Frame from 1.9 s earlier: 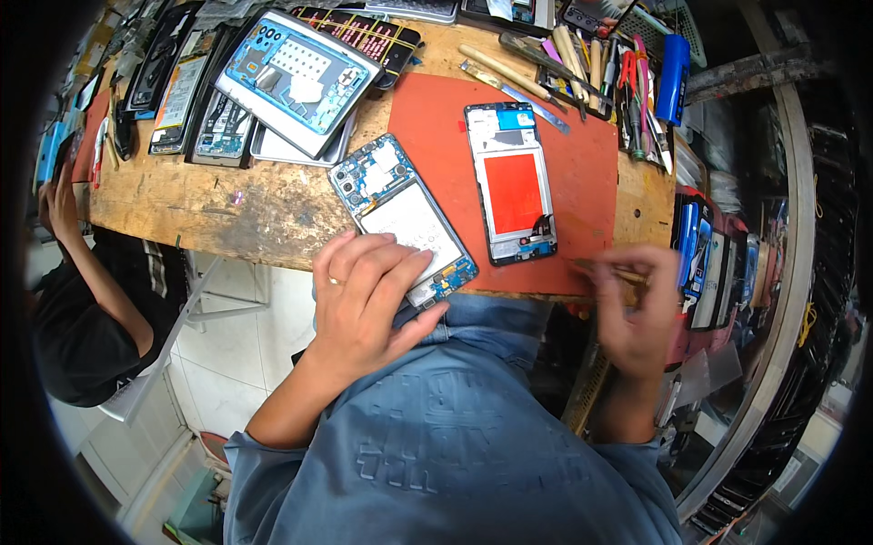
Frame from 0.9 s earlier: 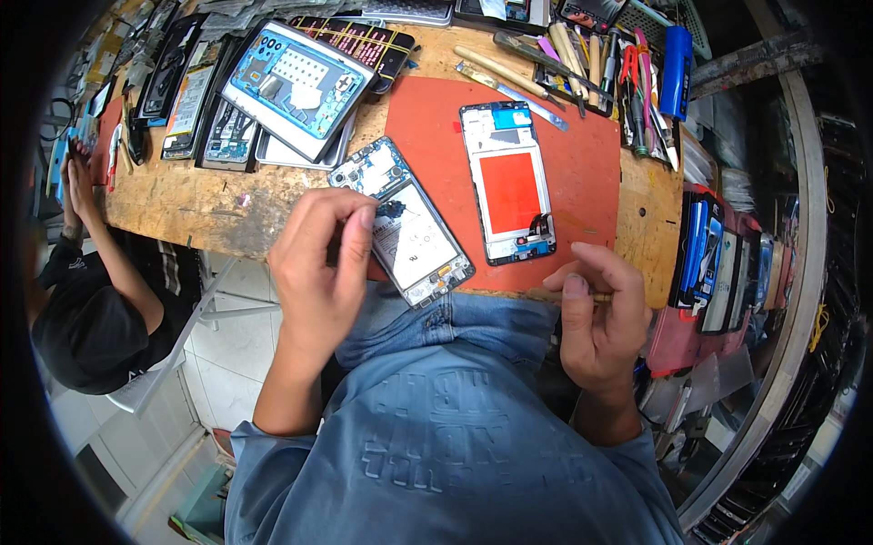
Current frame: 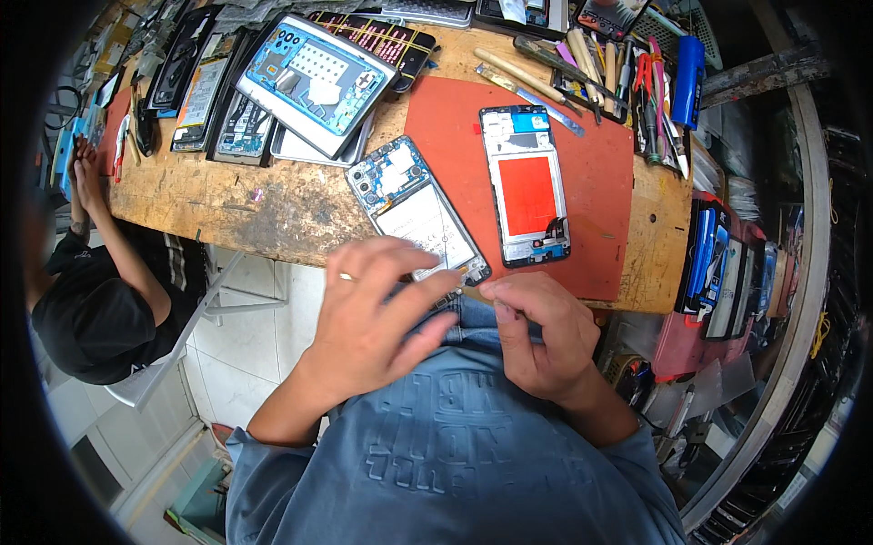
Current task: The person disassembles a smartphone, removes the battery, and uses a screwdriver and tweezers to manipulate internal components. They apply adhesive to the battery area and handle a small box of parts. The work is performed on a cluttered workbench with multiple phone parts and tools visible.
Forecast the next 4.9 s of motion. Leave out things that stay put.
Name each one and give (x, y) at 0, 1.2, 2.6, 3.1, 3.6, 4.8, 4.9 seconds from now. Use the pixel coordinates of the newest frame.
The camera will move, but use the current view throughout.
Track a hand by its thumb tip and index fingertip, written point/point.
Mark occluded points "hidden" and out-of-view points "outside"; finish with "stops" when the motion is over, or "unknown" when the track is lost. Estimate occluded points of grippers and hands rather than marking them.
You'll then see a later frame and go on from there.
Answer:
opened smartphone chassis: (416, 218) (416, 222) (420, 203) (415, 220) (414, 224) (372, 236) (372, 236)
brass screwdriver: (486, 290) (431, 322) (418, 352) (525, 347) (500, 378) (542, 324) (540, 318)
white phone battery: (423, 229) (423, 229) (434, 211) (421, 217) (428, 221) (421, 235) (421, 235)
blue motherboard with silver shields: (387, 173) (387, 173) (391, 169) (364, 218) stops
left hand: (434, 304)/(441, 267) (419, 303)/(452, 281) (413, 307)/(460, 243) (460, 314)/(476, 252) (454, 308)/(476, 270) (507, 293)/(514, 280) (509, 288)/(515, 276)
right hand: (494, 302)/(499, 284) (406, 374)/(394, 361) (414, 339)/(404, 304) (485, 317)/(490, 295) (466, 324)/(472, 317) (525, 302)/(537, 279) (527, 300)/(539, 278)

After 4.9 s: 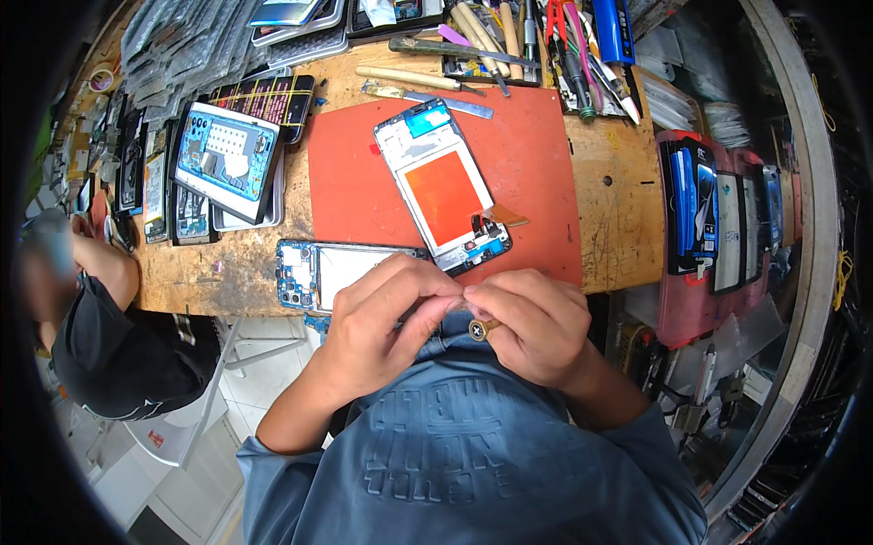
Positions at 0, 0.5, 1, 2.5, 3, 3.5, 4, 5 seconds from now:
brass screwdriver: (480, 328) (481, 286) (481, 286) (558, 285) (555, 286) (559, 280) stops
left hand: (450, 301)/(451, 288) (425, 272)/(432, 251) (447, 281)/(459, 252) (483, 265)/(481, 241) (462, 279)/(483, 254) (454, 298)/(469, 272) (470, 295)/(478, 273) (481, 287)/(491, 257)
right hand: (479, 306)/(474, 285) (495, 272)/(488, 255) (509, 270)/(501, 251) (524, 276)/(536, 268) (528, 276)/(536, 267) (523, 272)/(540, 261) stops

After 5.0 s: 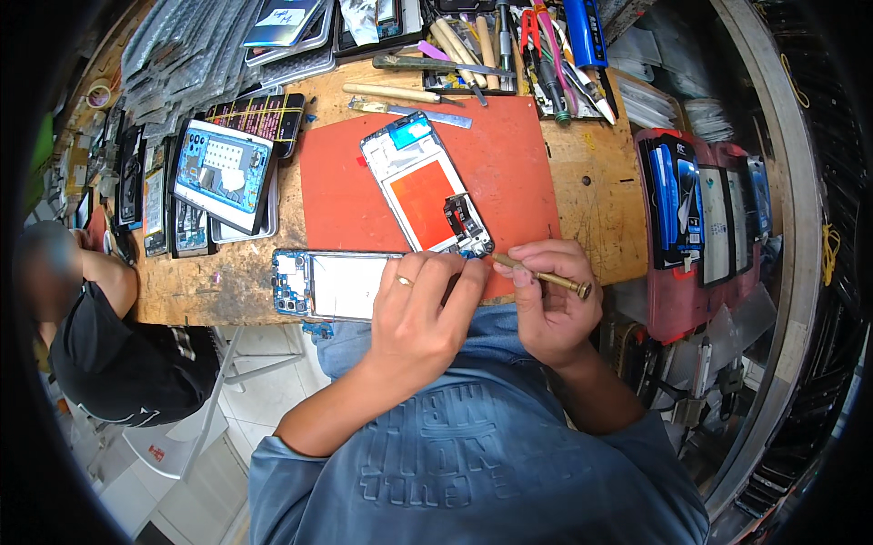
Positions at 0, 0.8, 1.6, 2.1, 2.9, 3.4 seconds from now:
brass screwdriver: (546, 275) (543, 280) (461, 322) (444, 295) (412, 243) (368, 221)
white phone battery: (346, 286) (346, 286) (346, 286) (338, 299) (317, 300) (309, 305)
blue motherboard with silver shields: (292, 282) (292, 282) (292, 282) (303, 263) (310, 264) (315, 264)
small blue charging board: (318, 330) (318, 330) (340, 328) (368, 301) (432, 242) (310, 181)
left hand: (468, 290)/(476, 260) (441, 328)/(443, 330) (326, 343)/(318, 321) (291, 305)/(277, 291) (375, 321)/(363, 314) (289, 309)/(270, 293)
right hand: (513, 269)/(527, 256) (510, 272)/(523, 259) (447, 333)/(440, 300) (400, 326)/(394, 271) (424, 256)/(412, 236) (375, 226)/(380, 207)

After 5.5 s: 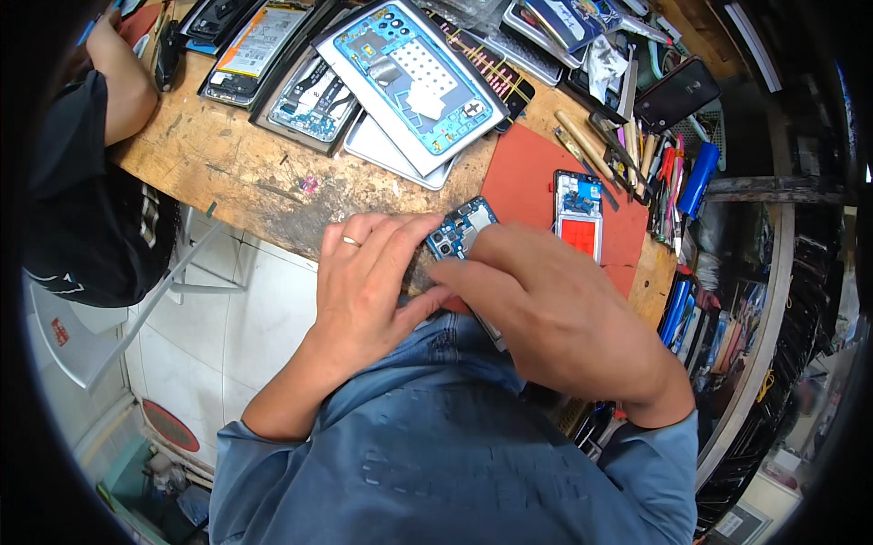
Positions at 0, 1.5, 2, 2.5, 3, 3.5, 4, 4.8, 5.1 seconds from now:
opened smartphone chassis: (467, 245) (498, 271) (484, 269) (489, 266) (490, 266) (490, 266) (490, 266) (490, 266) (493, 274)
blue motherboard with silver shields: (461, 230) (470, 205) (462, 228) (471, 225) (530, 27) (468, 62) (449, 71) stops
small blue charging board: hidden hidden hidden hidden (497, 129) (450, 134) (416, 140) stops
left hand: (441, 290)/(438, 213) (477, 253)/(476, 237) (440, 285)/(432, 275) (436, 282)/(436, 270) (382, 146)/(382, 133) (405, 61)/(403, 52) (414, 73)/(417, 57) (341, 132)/(344, 123) (453, 293)/(514, 216)
right hand: (471, 307)/(459, 270) (561, 166)/(519, 134) (496, 216)/(492, 185) (487, 217)/(495, 203) (533, 4)/outside (470, 41)/(468, 39) (505, 24)/(492, 7) (686, 290)/(687, 262) (625, 244)/(630, 222)

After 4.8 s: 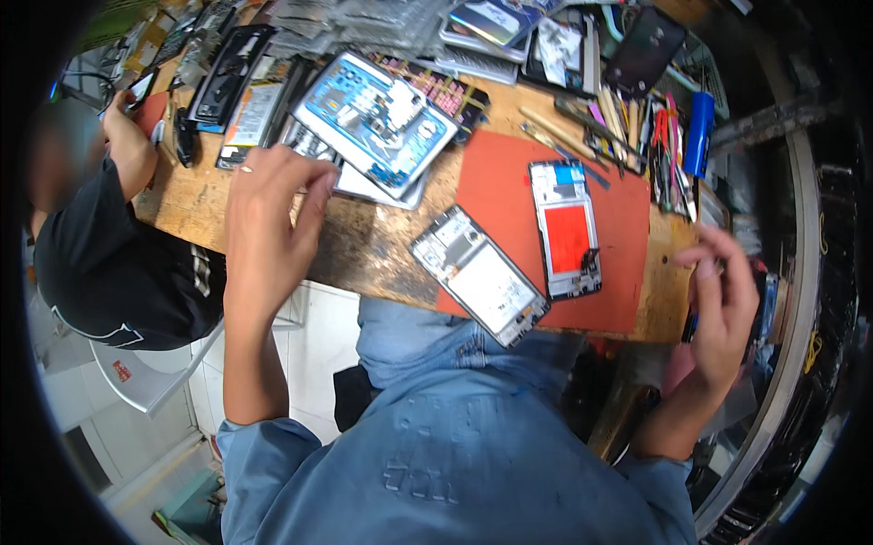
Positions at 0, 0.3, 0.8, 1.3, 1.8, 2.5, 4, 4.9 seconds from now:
opened smartphone chassis: (480, 275) (484, 281) (467, 288) (470, 291) (490, 291) (494, 293) (492, 289) (486, 285)
flat metal pry blade: (570, 159) (570, 159) (570, 159) (574, 163) (754, 228) (561, 313) (510, 339) (505, 329)
left hand: (325, 182)/(326, 175) (453, 304)/(491, 223) (439, 329)/(458, 251) (443, 331)/(457, 257) (461, 333)/(479, 259) (471, 331)/(492, 269) (456, 320)/(493, 263) (447, 322)/(479, 251)
right hand: (701, 262)/(698, 231) (634, 227)/(633, 203) (673, 223)/(674, 214) (592, 179)/(593, 178) (706, 250)/(707, 247) (536, 325)/(536, 316) (504, 369)/(519, 390) (491, 346)/(507, 361)

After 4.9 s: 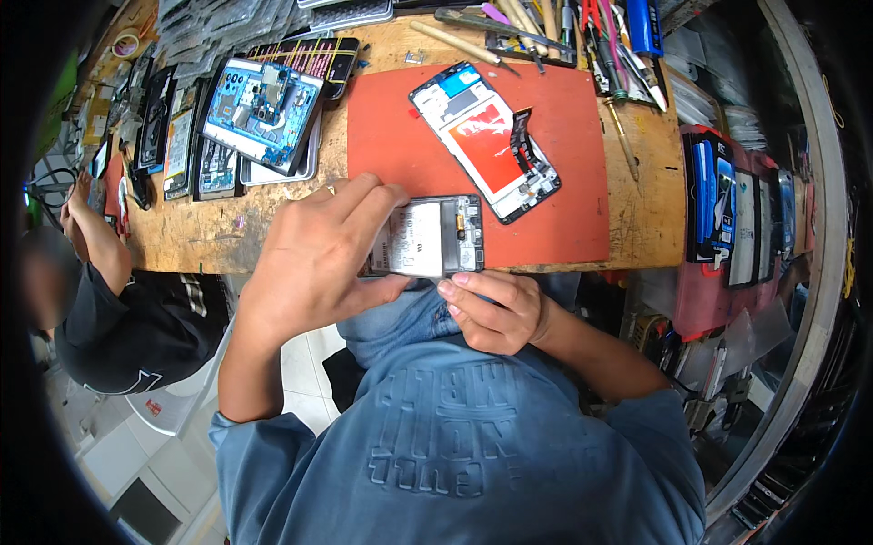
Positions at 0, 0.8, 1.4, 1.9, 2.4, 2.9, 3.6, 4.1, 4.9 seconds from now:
opened smartphone chassis: (416, 236) (403, 234) (403, 234) (403, 234) (441, 231) (363, 223) (326, 217) stops
white phone battery: (413, 238) (376, 170) (439, 219) (471, 235) (631, 207) (589, 122) (564, 93) stops
flat metal pry blade: (442, 281) (608, 98) (615, 138) stops
left hand: (387, 284)/(396, 201) (357, 201)/(392, 132) (404, 203)/(398, 199) (449, 245)/(439, 216) (459, 271)/(437, 194) (386, 264)/(389, 208) (454, 138)/(447, 129) (448, 138)/(456, 129) (445, 156)/(460, 137)
right hand: (450, 301)/(472, 315) (613, 127)/(623, 109) (489, 200)/(473, 155) (504, 248)/(511, 218) (615, 229)/(624, 209) (590, 154)/(597, 137) (472, 239)/(535, 166) (473, 242)/(530, 163) (470, 238)/(523, 174)

